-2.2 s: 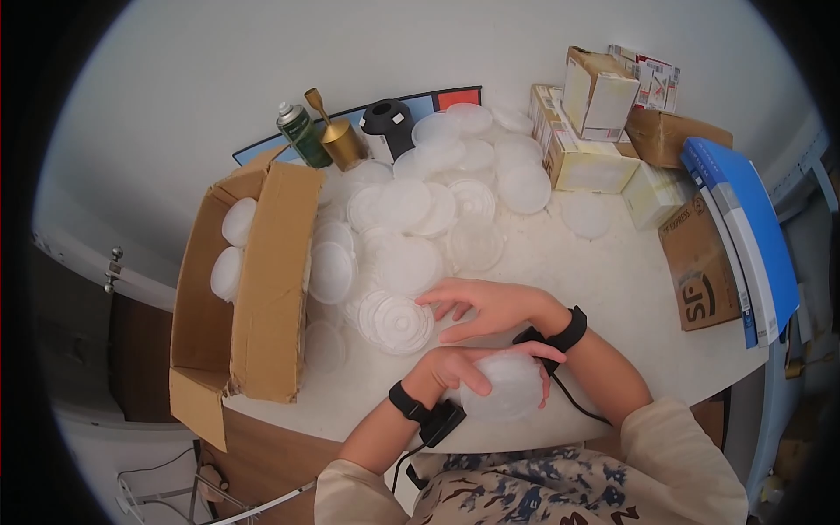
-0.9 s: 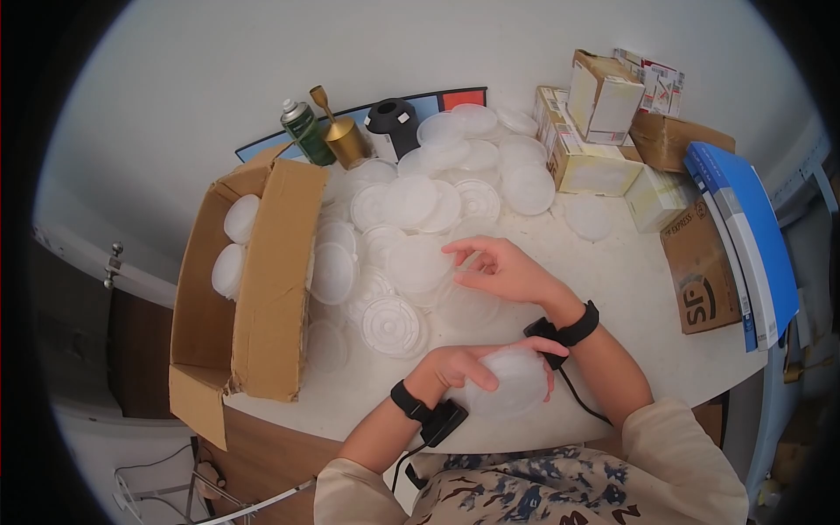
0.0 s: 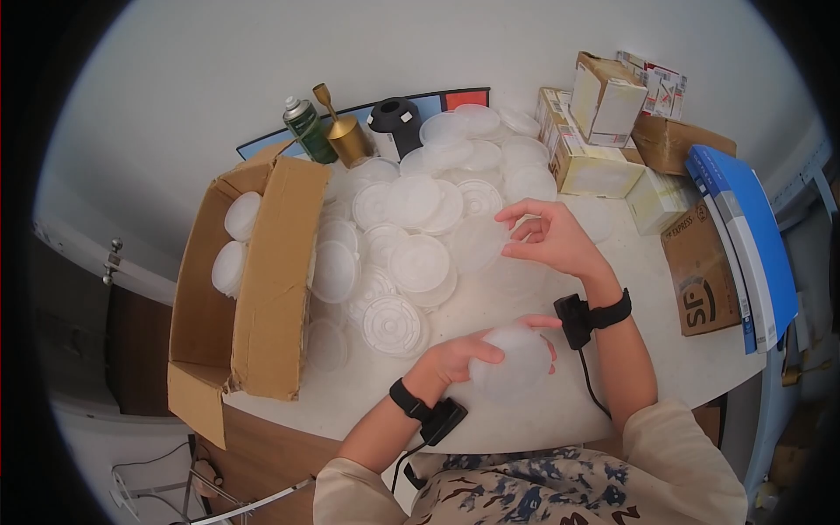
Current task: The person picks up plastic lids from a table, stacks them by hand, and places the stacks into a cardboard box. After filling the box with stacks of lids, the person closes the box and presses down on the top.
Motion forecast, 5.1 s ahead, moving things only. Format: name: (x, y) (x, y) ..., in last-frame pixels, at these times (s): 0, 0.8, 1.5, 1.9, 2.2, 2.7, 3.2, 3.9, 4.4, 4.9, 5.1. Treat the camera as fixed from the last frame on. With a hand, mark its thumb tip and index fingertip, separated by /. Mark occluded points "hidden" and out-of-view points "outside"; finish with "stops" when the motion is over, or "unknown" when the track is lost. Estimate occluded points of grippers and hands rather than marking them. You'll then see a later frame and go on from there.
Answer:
tall stack of translucent plastic lids: (509, 364) (487, 309) (484, 305) (480, 303) (480, 302) (477, 302) (476, 306) stops
translucent round plastic lid: (478, 244) (538, 225) (491, 295) (483, 298) hidden hidden hidden hidden hidden hidden hidden
translucent round plastic lid: (514, 270) (563, 253) (550, 312) (557, 315) (559, 317) (555, 296) (494, 280) (478, 305) hidden hidden hidden
left hand: (500, 358)/(558, 324) (447, 278)/(501, 261) (435, 275)/(491, 260) (426, 276)/(486, 254) (419, 276)/(483, 253) (425, 279)/(487, 254) (425, 277)/(478, 260) (412, 278)/(477, 255) (429, 278)/(478, 262) stops
right hand: (507, 254)/(499, 223) (556, 227)/(549, 203) (537, 297)/(519, 269) (536, 301)/(513, 272) (544, 306)/(507, 266) (558, 266)/(531, 221) (484, 276)/(466, 241) (494, 342)/(449, 277) (487, 345)/(439, 285) (480, 341)/(443, 276) (478, 343)/(446, 276)

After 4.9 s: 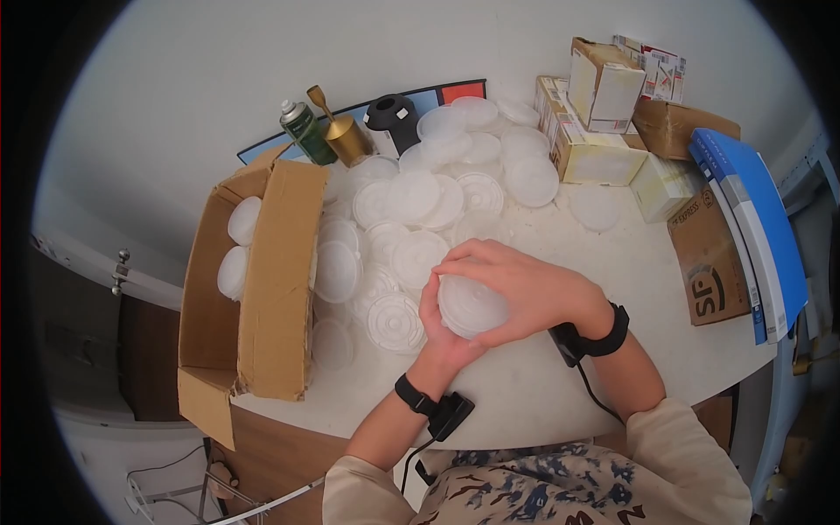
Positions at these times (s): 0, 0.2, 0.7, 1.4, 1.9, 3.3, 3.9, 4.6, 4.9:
tall stack of translucent plastic lids: (474, 303) (474, 303) (470, 302) (470, 299) (487, 313) (484, 305) (474, 291) (494, 283) (507, 289)
translucent round plastic lid: (476, 237) (476, 237) (476, 237) (476, 237) (476, 237) (477, 237) (489, 239) (562, 247) (541, 274)
left hand: (425, 269)/(476, 250) (426, 270)/(476, 252) (425, 272)/(475, 254) (428, 272)/(474, 254) (433, 282)/(505, 255) (429, 298)/(491, 247) (420, 284)/(476, 238) (458, 277)/(486, 239) (482, 288)/(489, 248)
right hand: (482, 337)/(442, 272) (480, 339)/(446, 272) (473, 336)/(445, 275) (471, 332)/(441, 269) (483, 221)/(476, 201) (496, 274)/(486, 211) (504, 241)/(496, 216) (583, 248)/(569, 225) (555, 275)/(540, 252)

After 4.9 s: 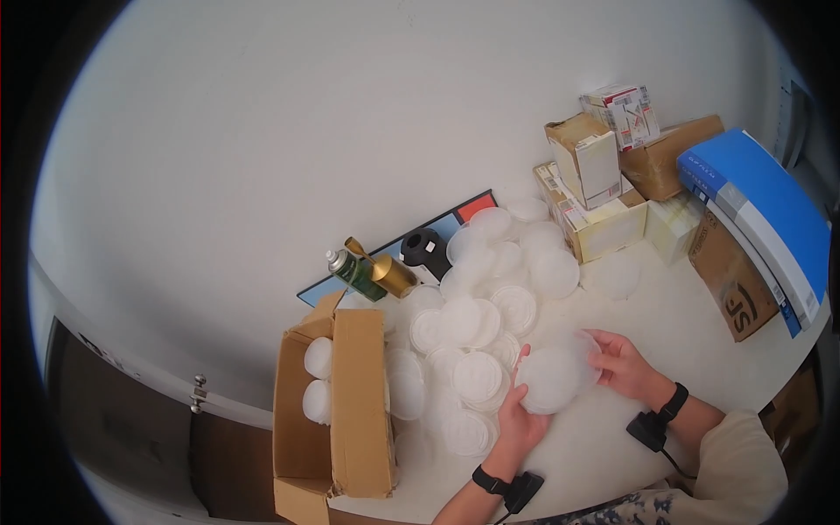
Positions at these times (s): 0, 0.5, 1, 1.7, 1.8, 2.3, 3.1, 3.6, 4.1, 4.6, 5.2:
tall stack of translucent plastic lids: (549, 379) (551, 382) (563, 381) (560, 366) (563, 367) (567, 373) stops
translucent round plastic lid: (574, 360) (561, 374) hidden hidden hidden hidden hidden hidden hidden hidden hidden
short stack of translucent plastic lids: (466, 433) (466, 433) hidden hidden hidden hidden (472, 435) (477, 433) (477, 435) (467, 445) (491, 438)
left hand: (524, 386)/(529, 347) (540, 383)/(532, 351) (554, 391)/(554, 362) (550, 373)/(531, 340) (551, 374)/(528, 339) (549, 424)/(505, 378) (483, 452)/(454, 425) (493, 450)/(456, 415) (500, 447)/(464, 410) (487, 455)/(450, 417) (509, 454)/(484, 411)
right hand: (588, 356)/(573, 338) (571, 375)/(562, 347) (574, 376)/(567, 351) (576, 402)/(557, 360) (579, 397)/(557, 363) (581, 377)/(557, 362) (574, 374)/(558, 361) stops

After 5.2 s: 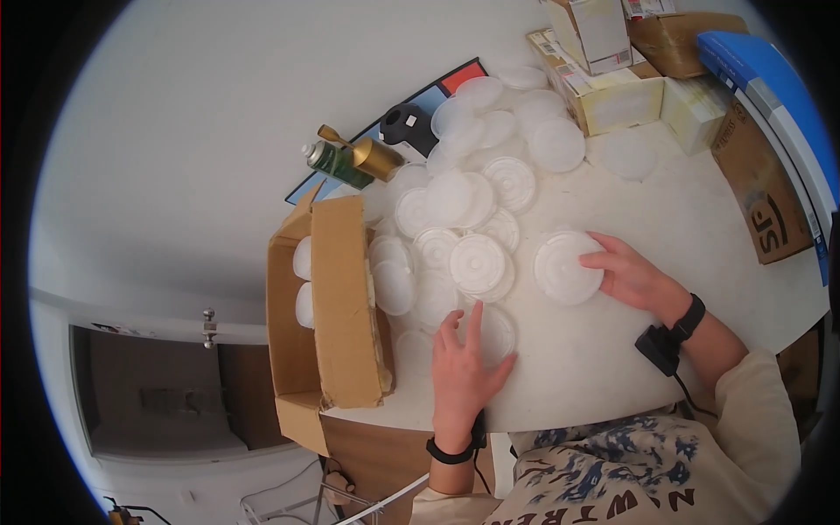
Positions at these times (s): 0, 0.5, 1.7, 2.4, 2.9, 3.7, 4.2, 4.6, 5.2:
tall stack of translucent plastic lids: (568, 268) (569, 267) (570, 266) (569, 266) (581, 240) (578, 245) (578, 243) stops
short stack of translucent plastic lids: (486, 335) (503, 342) (504, 343) (497, 339) (537, 332) (537, 332) (539, 333) (536, 330) (549, 332)
translucent round plastic lid: (415, 354) (424, 364) (504, 342) hidden hidden hidden hidden hidden hidden
translucent round plastic lid: (478, 264) (478, 264) (478, 264) (478, 264) (478, 264) (484, 273) (528, 323) hidden hidden
left hand: (507, 354)/(477, 303) (479, 372)/(435, 330) (523, 366)/(511, 312) (517, 363)/(503, 307) (544, 354)/(541, 288) (495, 296)/(482, 235) (534, 363)/(559, 294) (534, 360)/(556, 294) (546, 359)/(568, 295)
right hand: (579, 256)/(561, 243) (581, 256)/(562, 243) (581, 255)/(562, 243) (580, 255)/(561, 242) (598, 228)/(576, 217) (591, 232)/(571, 224) (595, 227)/(571, 227) stops

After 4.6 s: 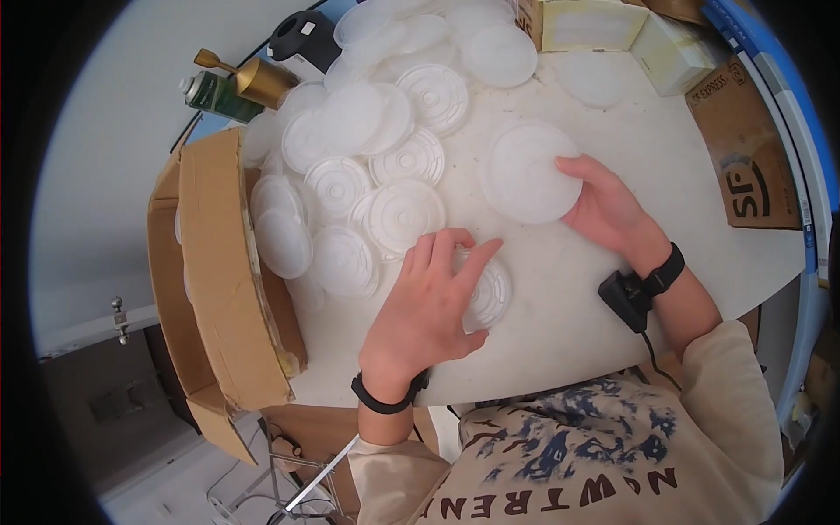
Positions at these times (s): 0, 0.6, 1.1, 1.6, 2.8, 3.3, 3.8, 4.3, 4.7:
short stack of translucent plastic lids: (474, 289) (492, 292) (491, 290) (491, 290) (491, 290) (491, 287) (485, 281) (501, 287) (491, 281)
translucent round plastic lid: (407, 217) (407, 217) (409, 218) (411, 217) (490, 287) hidden hidden hidden hidden
left hand: (474, 327)/(501, 243) (490, 326)/(519, 245) (427, 246)/(410, 178) (432, 247)/(413, 174) (492, 332)/(518, 246) (491, 327)/(519, 245) (485, 323)/(515, 239) (497, 330)/(535, 243) (493, 329)/(509, 223)

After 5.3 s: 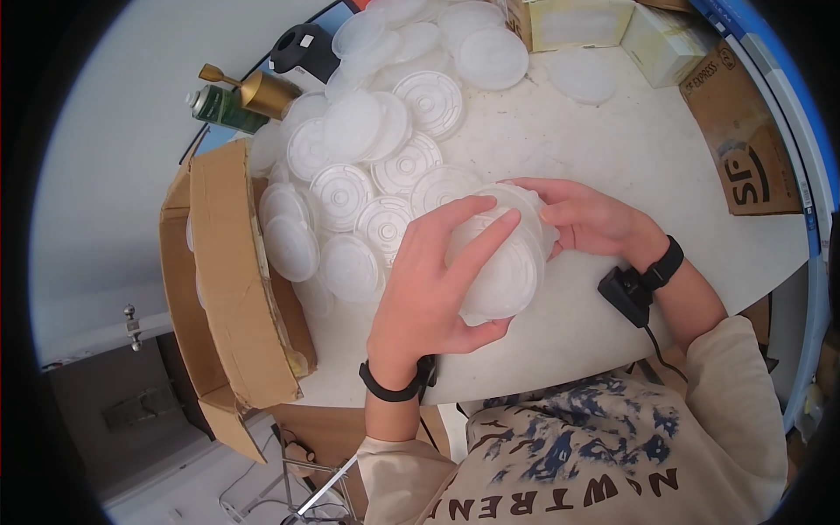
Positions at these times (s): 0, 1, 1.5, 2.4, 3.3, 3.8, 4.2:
tall stack of translucent plastic lids: (514, 226) (507, 240) (503, 248) (497, 242) (492, 249) (510, 273) (524, 290)
short stack of translucent plastic lids: (492, 268) (482, 259) (477, 256) hidden hidden hidden hidden

